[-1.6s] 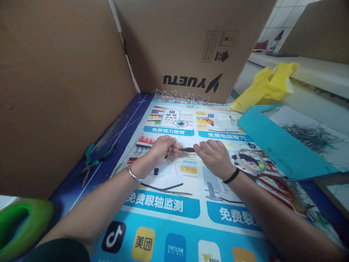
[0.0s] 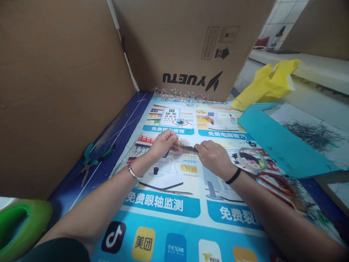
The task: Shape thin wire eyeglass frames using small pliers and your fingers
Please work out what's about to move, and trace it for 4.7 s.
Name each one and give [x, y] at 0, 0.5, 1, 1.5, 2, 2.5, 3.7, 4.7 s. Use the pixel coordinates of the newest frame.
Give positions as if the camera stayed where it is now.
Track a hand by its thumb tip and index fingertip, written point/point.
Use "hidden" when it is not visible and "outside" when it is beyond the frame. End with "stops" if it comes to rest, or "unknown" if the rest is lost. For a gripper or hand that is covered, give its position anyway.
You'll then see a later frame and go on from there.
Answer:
small yellow-handled pliers: [193, 149] [195, 152] [191, 150] [188, 151] [187, 152] [188, 152] [193, 155] [198, 142]
thin wire eyeglass frame: [181, 144] [181, 145] [179, 144] [178, 151] [178, 151] [179, 151] [183, 150] [180, 146]
left hand: [179, 136]/[176, 140] [180, 136]/[176, 139] [178, 136]/[175, 139] [182, 140]/[179, 143] [182, 141]/[180, 144] [182, 141]/[181, 145] [185, 144]/[184, 147] [176, 140]/[174, 143]
right hand: [200, 150]/[197, 150] [195, 154]/[194, 156] [194, 152]/[194, 147] [197, 151]/[192, 148] [195, 152]/[192, 149] [196, 152]/[192, 149] [193, 156]/[194, 157] [198, 147]/[198, 145]

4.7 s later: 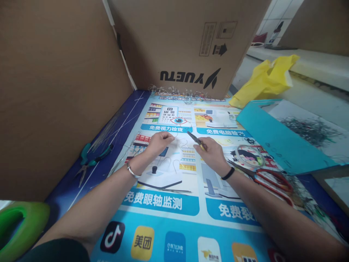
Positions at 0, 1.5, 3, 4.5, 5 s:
small yellow-handled pliers: [197, 140] [195, 142] [190, 147] [188, 149] [191, 151]
left hand: [174, 138]/[173, 141] [175, 149]/[176, 147] [172, 137]/[173, 139] [174, 139]/[174, 142] [176, 139]/[177, 143]
right hand: [196, 145]/[196, 143] [191, 148]/[190, 149] [195, 149]/[194, 145] [197, 148]/[193, 148] [194, 153]/[194, 155]

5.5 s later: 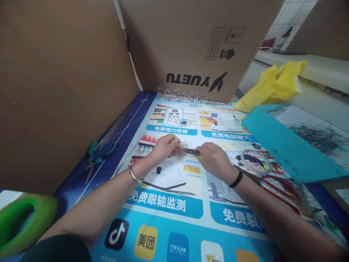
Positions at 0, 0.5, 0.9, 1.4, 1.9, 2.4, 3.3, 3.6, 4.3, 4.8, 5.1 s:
small yellow-handled pliers: [195, 153] [191, 154] [189, 157] [188, 157] [188, 157] [188, 158] [191, 156] [191, 156] [193, 155] [198, 147] [198, 148]
left hand: [179, 141]/[179, 143] [183, 147]/[182, 149] [184, 146]/[183, 149] [185, 147]/[183, 151] [185, 148]/[183, 152] [186, 148]/[184, 152] [183, 144]/[184, 148] [183, 144]/[184, 148] [173, 134]/[174, 138] [177, 146]/[180, 144] [180, 159]/[178, 159]

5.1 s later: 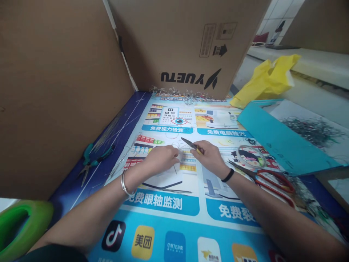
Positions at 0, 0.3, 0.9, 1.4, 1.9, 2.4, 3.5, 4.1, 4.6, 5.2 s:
small yellow-handled pliers: [194, 146] [193, 147] [191, 150] [196, 165] [192, 166] [192, 166] [195, 148] [192, 148] stops
left hand: [176, 158]/[174, 158] [175, 161]/[177, 159] [173, 161]/[178, 160] [173, 162]/[175, 163] [172, 162]/[175, 163] [173, 163]/[176, 163] [186, 150]/[188, 153] [185, 148]/[188, 152] [177, 140]/[179, 144] [173, 137]/[171, 141]
right hand: [192, 150]/[192, 147] [191, 151]/[191, 148] [189, 154]/[188, 151] [196, 166]/[202, 170] [192, 168]/[197, 172] [190, 169]/[197, 173] [187, 153]/[188, 155] [185, 153]/[187, 157] [186, 154]/[185, 154] [195, 149]/[193, 146]

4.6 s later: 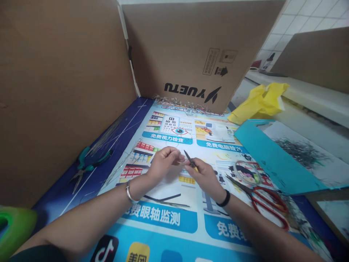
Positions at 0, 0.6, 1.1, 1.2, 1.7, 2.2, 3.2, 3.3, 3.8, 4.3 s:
left hand: [179, 151]/[181, 156] [175, 147]/[172, 151] [177, 150]/[174, 155] [177, 150]/[174, 155] [178, 151]/[175, 156] [176, 152]/[175, 157] [179, 153]/[176, 157] [179, 153]/[176, 158] [181, 157]/[178, 161] [180, 156]/[179, 160]
right hand: [186, 166]/[186, 166] [195, 162]/[193, 158] [196, 161]/[192, 159] [196, 162]/[192, 159] [196, 161]/[193, 159] [195, 161]/[193, 159] [195, 164]/[195, 167] [195, 166]/[196, 169] [193, 171]/[194, 173] [192, 166]/[193, 167]

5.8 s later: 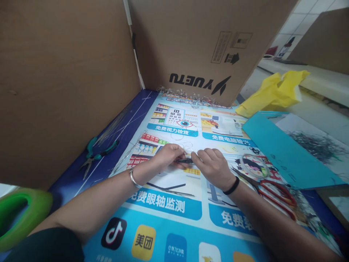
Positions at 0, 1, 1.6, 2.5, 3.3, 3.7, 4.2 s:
small yellow-handled pliers: [188, 161] [190, 159] [192, 161] [204, 146] [201, 149] [197, 152] [194, 157]
thin wire eyeglass frame: [184, 154] [186, 152] [186, 156] [187, 151] [180, 146] [179, 146] [175, 149]
left hand: [187, 150]/[184, 156] [185, 149]/[186, 154] [184, 152]/[187, 156] [183, 152]/[183, 154] [175, 140]/[175, 142] [174, 141]/[174, 143] [161, 151]/[160, 154]
right hand: [196, 159]/[193, 156] [198, 159]/[197, 161] [194, 163]/[194, 163] [201, 149]/[201, 148] [203, 152]/[201, 146] [199, 155]/[196, 147] [197, 158]/[193, 153]

